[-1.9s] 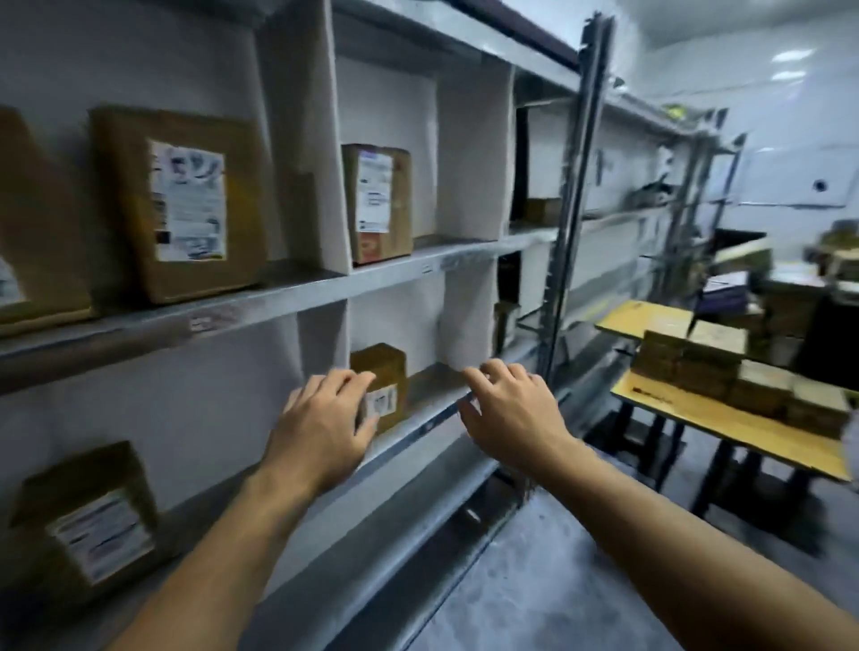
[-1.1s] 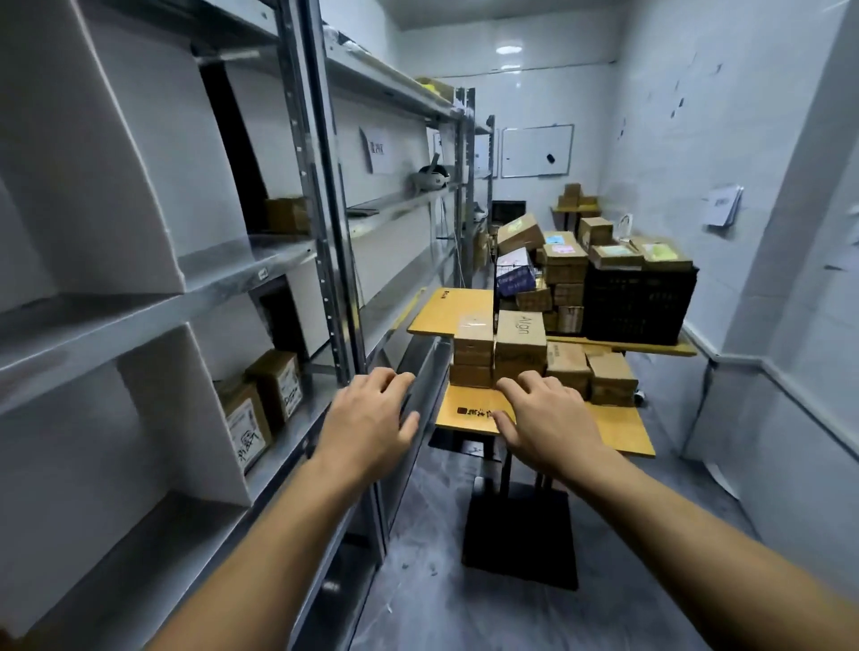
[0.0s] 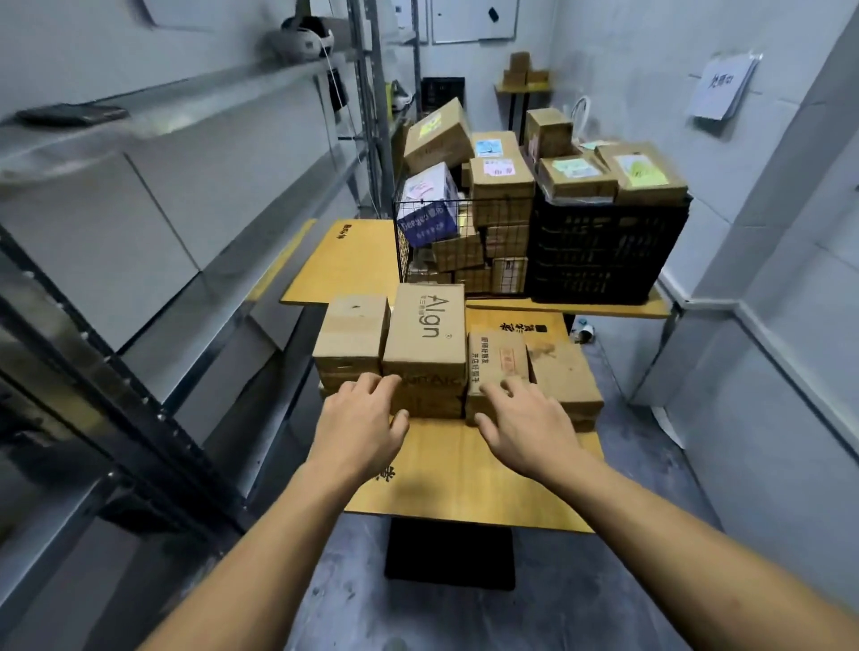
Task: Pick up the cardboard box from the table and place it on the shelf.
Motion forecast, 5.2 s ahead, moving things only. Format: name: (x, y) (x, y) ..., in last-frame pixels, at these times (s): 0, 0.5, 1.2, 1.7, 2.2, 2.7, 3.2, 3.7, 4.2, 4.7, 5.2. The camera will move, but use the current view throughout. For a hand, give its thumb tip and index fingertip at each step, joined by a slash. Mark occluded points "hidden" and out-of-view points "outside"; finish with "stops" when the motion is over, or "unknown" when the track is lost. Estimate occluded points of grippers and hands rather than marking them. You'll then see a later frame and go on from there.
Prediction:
large Align cardboard box: (427, 332) (429, 331) (444, 318) (460, 304) (464, 302) (415, 329) (232, 502) outside hidden hidden hidden
left hand: (406, 405)/(398, 372) (407, 334)/(401, 318) (418, 307)/(422, 295) (446, 319)/(420, 298) (463, 337)/(430, 306) (387, 380)/(357, 370) (237, 599)/(163, 586) outside unknown
right hand: (475, 412)/(483, 389) (442, 340)/(449, 324) (469, 325)/(473, 318) (499, 326)/(497, 309) (488, 325)/(492, 301) (475, 343)/(464, 324) (336, 460)/(306, 440) outside outside outside outside

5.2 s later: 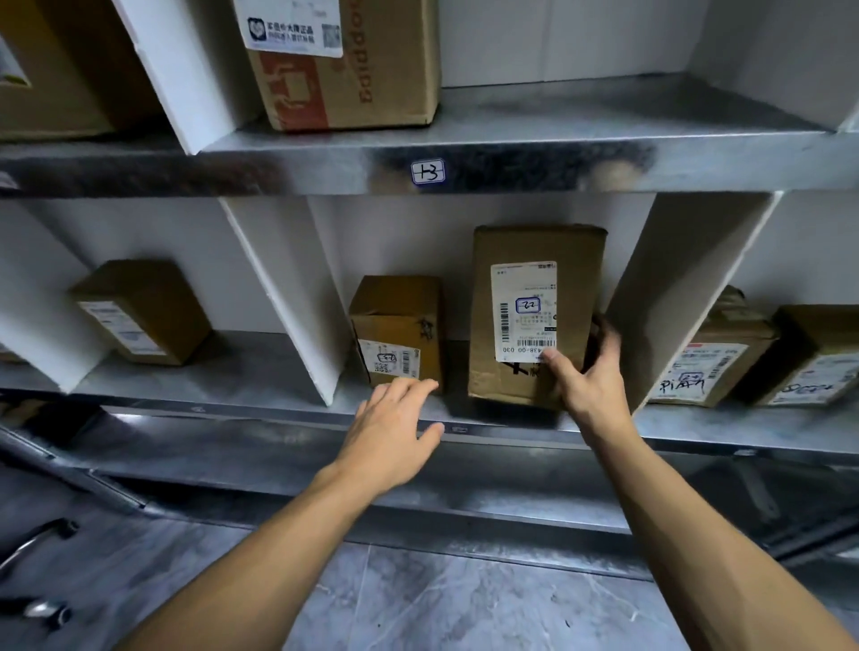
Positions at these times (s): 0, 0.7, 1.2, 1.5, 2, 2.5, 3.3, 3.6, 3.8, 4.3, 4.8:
large Align cardboard box: (533, 317) (445, 390) (122, 456) (50, 389) (180, 286) (195, 296) (153, 323) (153, 323) (153, 323) hidden hidden
left hand: (441, 415)/(435, 371) (353, 431)/(356, 386) (151, 469)/(169, 421) (106, 436)/(117, 395) (141, 363)/(149, 328) (159, 355)/(166, 323) (131, 431)/(154, 394) (169, 488)/(198, 451) (239, 527)/(271, 487) outside outside
right hand: (545, 348)/(590, 314) (493, 438)/(536, 396) (254, 499)/(283, 454) (180, 434)/(204, 387) (231, 327)/(271, 296) (246, 349)/(275, 312) (211, 458)/(247, 444) (254, 527)/(295, 519) (314, 600)/(355, 599) outside unknown

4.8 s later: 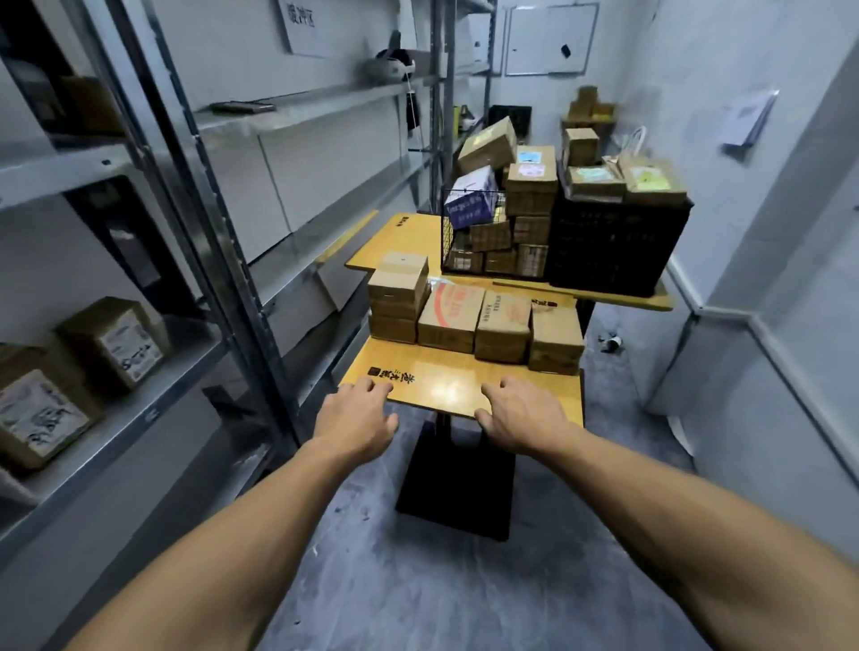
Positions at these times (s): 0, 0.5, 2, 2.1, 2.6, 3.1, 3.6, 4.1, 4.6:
small taped cardboard box with torn label: (399, 282) (399, 282) (391, 263) (387, 262) (373, 321) (388, 301) (394, 338) (359, 420) (234, 590)
left hand: (395, 410)/(390, 383) (391, 303)/(388, 290) (364, 266)/(360, 255) (359, 274)/(351, 265) (358, 337)/(342, 318) (357, 333)/(346, 313) (398, 366)/(364, 331) (372, 468)/(326, 433) outside
right hand: (475, 406)/(486, 393) (434, 313)/(445, 302) (410, 268)/(411, 257) (406, 270)/(405, 257) (405, 333)/(399, 326) (408, 311)/(412, 305) (433, 344)/(425, 312) (399, 436)/(392, 375) (276, 604)/(262, 505)

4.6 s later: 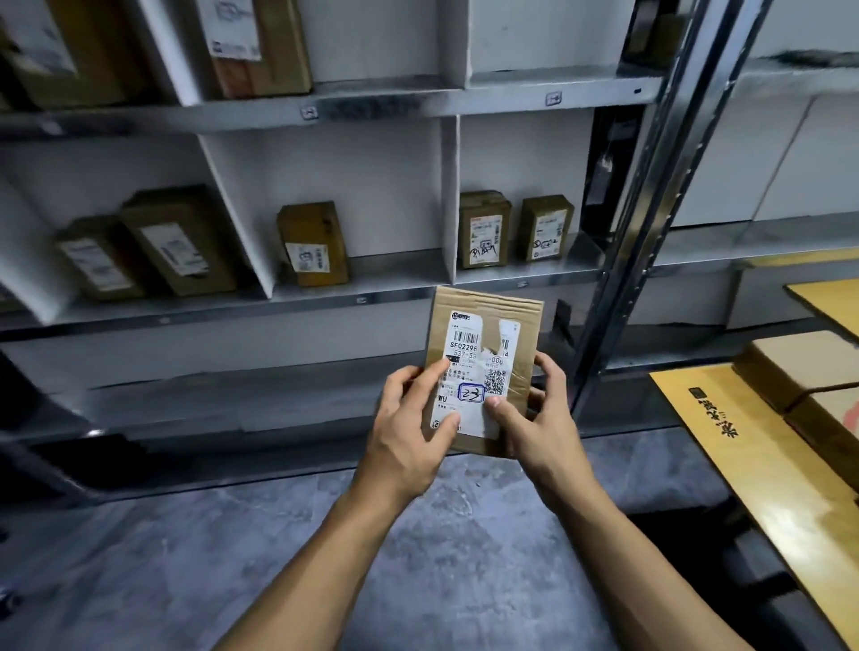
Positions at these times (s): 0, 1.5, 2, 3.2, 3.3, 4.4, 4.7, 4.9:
small taped cardboard box with torn label: (481, 372) (392, 241) (386, 225) (386, 234) (386, 234) hidden hidden hidden
left hand: (455, 414)/(443, 358) (339, 277)/(340, 255) (359, 261)/(357, 245) (352, 264)/(351, 247) (352, 266)/(354, 250) (552, 409)/(576, 392) (774, 547)/(815, 524) outside
right hand: (488, 399)/(526, 350) (396, 251)/(416, 225) (391, 234)/(413, 214) (401, 256)/(417, 246) (406, 264)/(418, 258) (616, 465)/(648, 469) outside outside

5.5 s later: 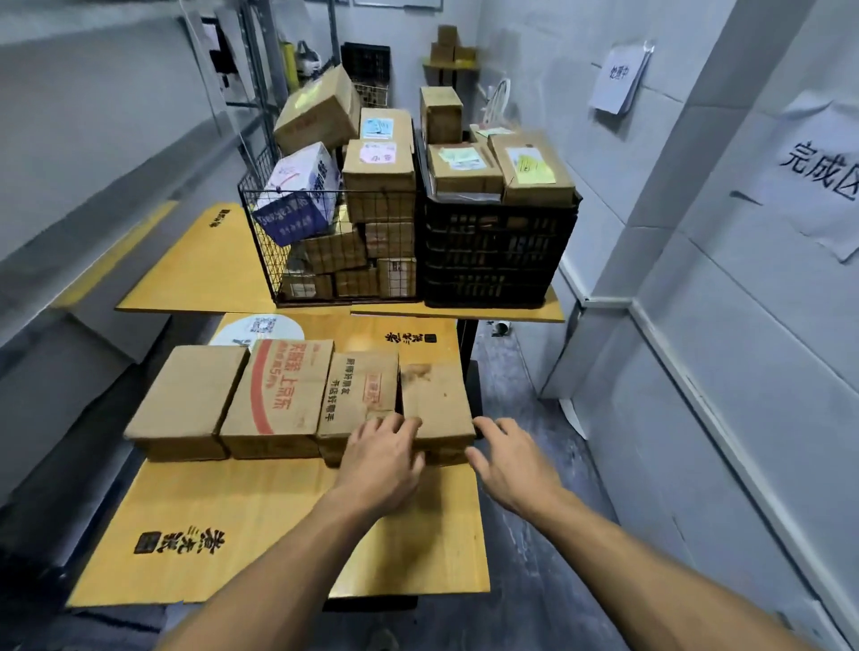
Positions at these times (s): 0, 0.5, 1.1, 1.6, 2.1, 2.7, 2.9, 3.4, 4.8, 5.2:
small stained cardboard box: (436, 407) (432, 406) (454, 382) (436, 373) (439, 371) (442, 373) (436, 369) (309, 413) hidden hidden
left hand: (426, 444)/(422, 412) (425, 426)/(422, 400) (422, 391)/(415, 369) (441, 394)/(415, 357) (421, 379)/(396, 356) (429, 393)/(412, 357) (424, 395)/(405, 360) (304, 471)/(262, 439) unknown
right hand: (468, 444)/(474, 421) (449, 412)/(453, 390) (478, 389)/(480, 368) (473, 374)/(468, 358) (474, 380)/(478, 355) (469, 377)/(472, 352) (456, 379)/(468, 344) (329, 429)/(335, 371) unknown

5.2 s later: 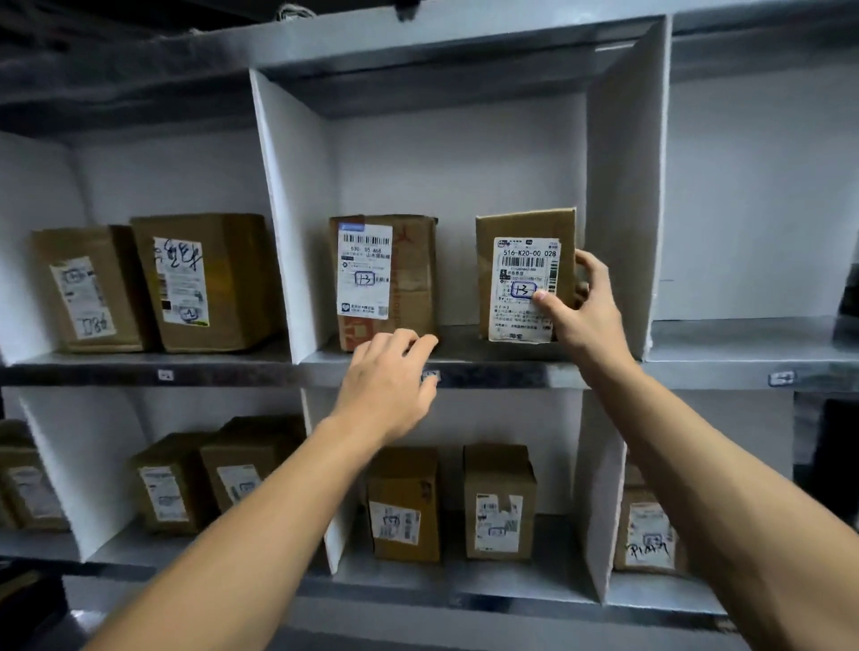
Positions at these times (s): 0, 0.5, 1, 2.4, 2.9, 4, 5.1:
small stained cardboard box: (526, 276) (513, 293) (509, 294) hidden hidden hidden hidden
left hand: (435, 368)/(432, 329) (439, 363)/(437, 332) (435, 383)/(434, 351) unknown
right hand: (535, 289)/(569, 253) (523, 307)/(553, 271) (530, 328)/(548, 305) unknown

